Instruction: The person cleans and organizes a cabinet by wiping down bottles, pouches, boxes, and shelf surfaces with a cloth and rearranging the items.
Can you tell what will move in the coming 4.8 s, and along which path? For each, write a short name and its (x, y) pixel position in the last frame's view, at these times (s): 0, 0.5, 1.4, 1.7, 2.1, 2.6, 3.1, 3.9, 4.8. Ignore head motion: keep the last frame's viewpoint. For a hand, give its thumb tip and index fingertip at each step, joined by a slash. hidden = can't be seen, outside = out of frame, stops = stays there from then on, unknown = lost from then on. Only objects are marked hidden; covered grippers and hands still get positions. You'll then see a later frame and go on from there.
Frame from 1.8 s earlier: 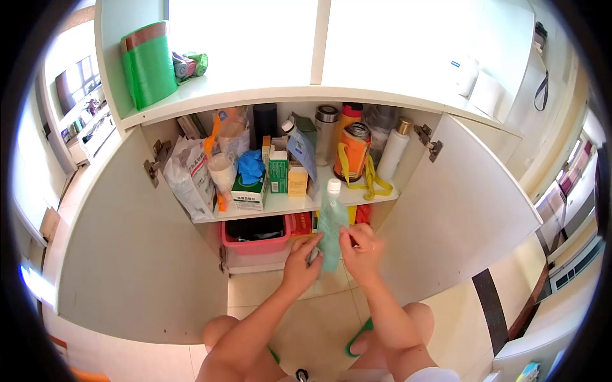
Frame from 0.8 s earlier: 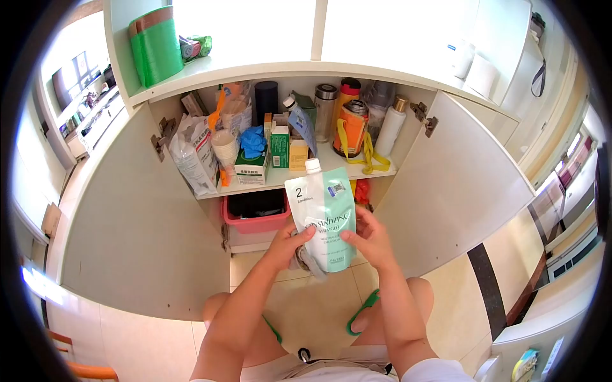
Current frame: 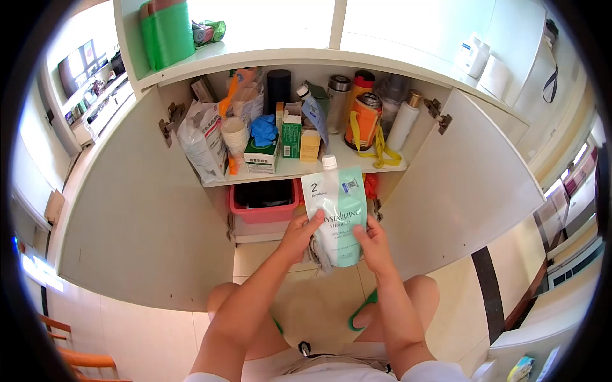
mint green and white spout pouch: (337, 214) (326, 199) (331, 218) (331, 227) (319, 204) (330, 218) (332, 201) (321, 198) (318, 204)
gray cleaning cloth: (318, 254) (321, 245) (344, 200) (330, 181) (316, 245) (367, 204) (344, 219) (326, 214) (366, 223)
left hand: (322, 213)/(330, 218) (308, 201)/(322, 201) (307, 203)/(323, 202) (312, 207)/(328, 206) (296, 198)/(311, 195) (307, 200)/(319, 199) (340, 223)/(325, 197) (305, 206)/(322, 202) (295, 187)/(310, 181)
right hand: (347, 231)/(347, 219) (323, 262)/(319, 245) (331, 222)/(322, 207) (331, 193)/(327, 175) (325, 256)/(319, 245) (356, 219)/(356, 207) (339, 236)/(342, 224) (327, 236)/(333, 218) (362, 236)/(365, 221)

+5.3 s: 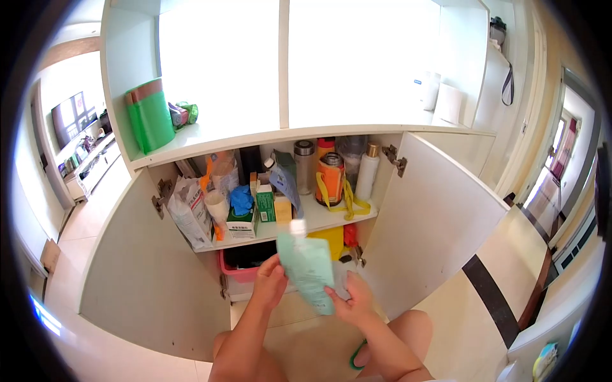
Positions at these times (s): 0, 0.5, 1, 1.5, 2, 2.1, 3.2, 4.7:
mint green and white spout pouch: (308, 267) (344, 87) (305, 70) (299, 73) (299, 89) stops
gray cleaning cloth: (341, 280) (380, 109) (326, 73) (319, 83) (334, 176) (313, 209) hidden (302, 231)
blue and silver spout pouch: (284, 184) (284, 184) (284, 184) (284, 184) (284, 184) (284, 184) (313, 212) (297, 274)
left hand: (279, 266)/(288, 253) (285, 267)/(292, 259) (281, 262)/(293, 256) (285, 264)/(298, 259) (282, 260)/(294, 260) (279, 256)/(292, 257) (301, 258)/(287, 239) (273, 260)/(296, 255)
right hand: (323, 291)/(339, 291) (355, 110)/(367, 100) (311, 82)/(323, 82) (303, 90)/(319, 93) (329, 177)/(342, 181) (312, 210)/(327, 205) (315, 237)/(322, 242) (313, 241)/(312, 223)

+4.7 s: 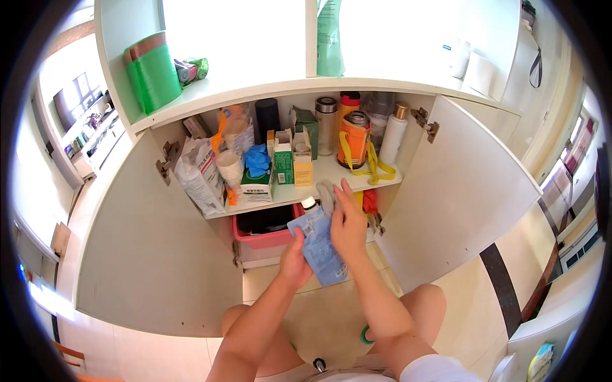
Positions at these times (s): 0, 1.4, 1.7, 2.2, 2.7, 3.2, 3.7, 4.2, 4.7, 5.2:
gray cleaning cloth: (327, 196) (319, 263) (354, 248) (357, 248) (328, 274) (304, 251) (334, 216) (327, 277) (368, 266) hidden
blue and silver spout pouch: (319, 244) (317, 229) (319, 232) (320, 231) (303, 239) (306, 251) (323, 260) (308, 237) (328, 252) (356, 232)
left hand: (293, 227)/(318, 222) (282, 223)/(297, 205) (283, 222)/(301, 207) (306, 223)/(291, 209) (279, 226)/(305, 213) (275, 227)/(316, 219) (295, 230)/(327, 226) (276, 219)/(305, 210) (297, 222)/(319, 222) (305, 229)/(318, 229)
right hand: (339, 207)/(338, 187) (327, 273)/(327, 253) (356, 246)/(359, 230) (352, 259)/(359, 248) (331, 283)/(331, 265) (316, 267)/(300, 251) (344, 232)/(336, 210) (334, 291)/(319, 279) (358, 267)/(354, 255) (370, 266)/(381, 271)

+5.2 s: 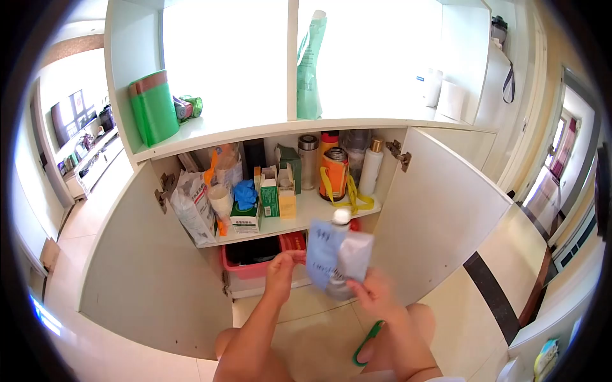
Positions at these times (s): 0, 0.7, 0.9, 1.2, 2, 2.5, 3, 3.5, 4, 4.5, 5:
gray cleaning cloth: hidden hidden hidden (359, 131) (371, 163) (367, 176) (335, 194) (330, 195) (337, 225) (347, 268) (339, 303)
blue and silver spout pouch: (338, 258) (360, 73) (348, 75) (344, 72) (364, 107) stops
thermos in orange sleeve with yellow strap: (333, 175) (333, 175) (333, 175) (333, 175) (333, 175) (333, 175) (333, 170) (333, 172) (331, 216) (306, 247) (285, 238)
left hand: (289, 255)/(302, 255) (307, 263)/(316, 264) (306, 260)/(314, 261) (307, 257)/(315, 259) (302, 257)/(311, 257) (303, 252)/(311, 253) unknown
right hand: (350, 285)/(361, 289) (362, 74)/(368, 89) (349, 74)/(354, 86) (338, 74)/(349, 88) (380, 137)/(381, 134) (368, 157)/(379, 147) (322, 174)/(351, 162) (324, 180)/(353, 165) (325, 234)/(346, 196) (333, 268)/(330, 227) (317, 305)/(298, 284)

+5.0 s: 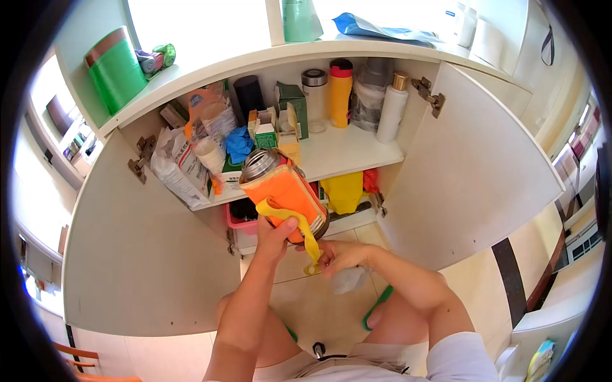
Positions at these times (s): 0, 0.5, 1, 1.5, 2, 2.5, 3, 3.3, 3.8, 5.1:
gray cleaning cloth: (348, 278) (369, 242) (360, 238) (358, 262) (406, 224) (478, 150) (432, 44) (407, 33) (387, 30) (472, 53)
thermos in orange sleeve with yellow strap: (285, 197) (253, 191) (313, 213) (325, 218) (339, 223) (453, 64) outside outside outside outside
left hand: (293, 220)/(283, 194) (267, 205)/(243, 188) (326, 241)/(300, 197) (336, 249)/(309, 200) (339, 259)/(312, 201) (331, 246)/(309, 198) (319, 242)/(300, 197) (316, 241)/(296, 196) (312, 238)/(297, 196) (320, 239)/(317, 210)
right hand: (321, 281)/(301, 251) (358, 233)/(358, 225) (346, 207)/(343, 191) (326, 256)/(335, 190) (335, 253)/(345, 199) (449, 74)/(465, 40) outside outside outside (454, 17)/(465, 23)

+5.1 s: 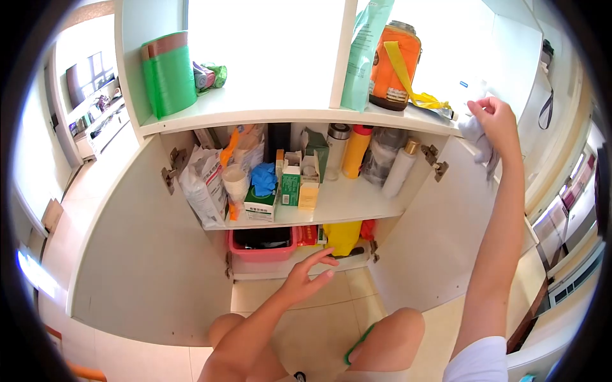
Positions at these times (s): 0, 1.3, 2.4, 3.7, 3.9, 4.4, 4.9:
gray cleaning cloth: (477, 136) (328, 193) (354, 194) (315, 252) stops
clear glass bottle with metal lid: (336, 151) (336, 151) (336, 151) (338, 153) (337, 154) (344, 160) (332, 170)
left hand: (332, 275)/(332, 250) (323, 260)/(329, 254) (319, 269)/(324, 263) (314, 249)/(311, 239) stops
right hand: (470, 105)/(477, 109) (329, 209)/(326, 197) (350, 188)/(352, 184) (330, 165)/(347, 148) (329, 164)/(345, 149) (336, 176)/(355, 161) (322, 192)/(343, 173)

